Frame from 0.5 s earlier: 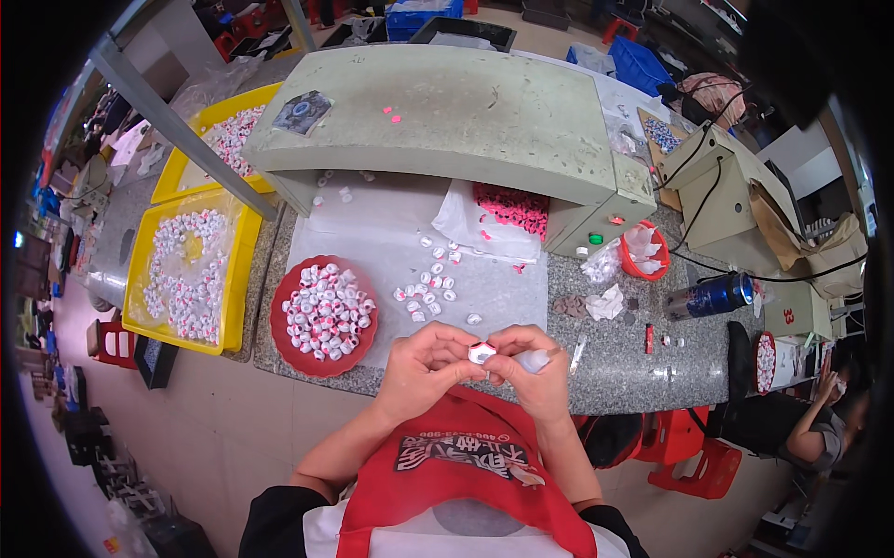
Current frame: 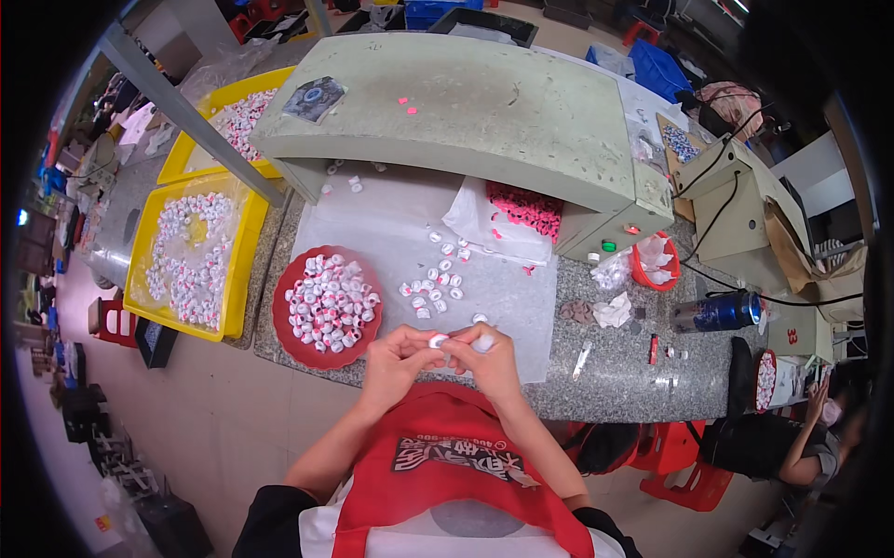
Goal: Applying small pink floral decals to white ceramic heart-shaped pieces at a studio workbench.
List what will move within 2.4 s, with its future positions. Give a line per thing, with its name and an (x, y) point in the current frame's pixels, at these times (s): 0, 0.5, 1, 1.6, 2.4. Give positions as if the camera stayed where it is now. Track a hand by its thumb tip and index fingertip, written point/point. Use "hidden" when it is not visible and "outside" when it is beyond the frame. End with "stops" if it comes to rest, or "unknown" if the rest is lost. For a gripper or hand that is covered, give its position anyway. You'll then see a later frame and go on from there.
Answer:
translucent glue bottle: (482, 343) (506, 333) (551, 384) (536, 429) hidden
small white piece with pink decoration: (434, 237) (446, 275) (463, 327) (462, 348) (465, 341)
left hand: (431, 348)/(430, 333) (432, 249)/(435, 239) (453, 339)/(458, 304) (462, 365)/(455, 337) (461, 361)/(457, 326)
right hand: (447, 344)/(452, 341) (482, 329)/(490, 319) (525, 388)/(546, 358) (515, 413)/(531, 404) unknown

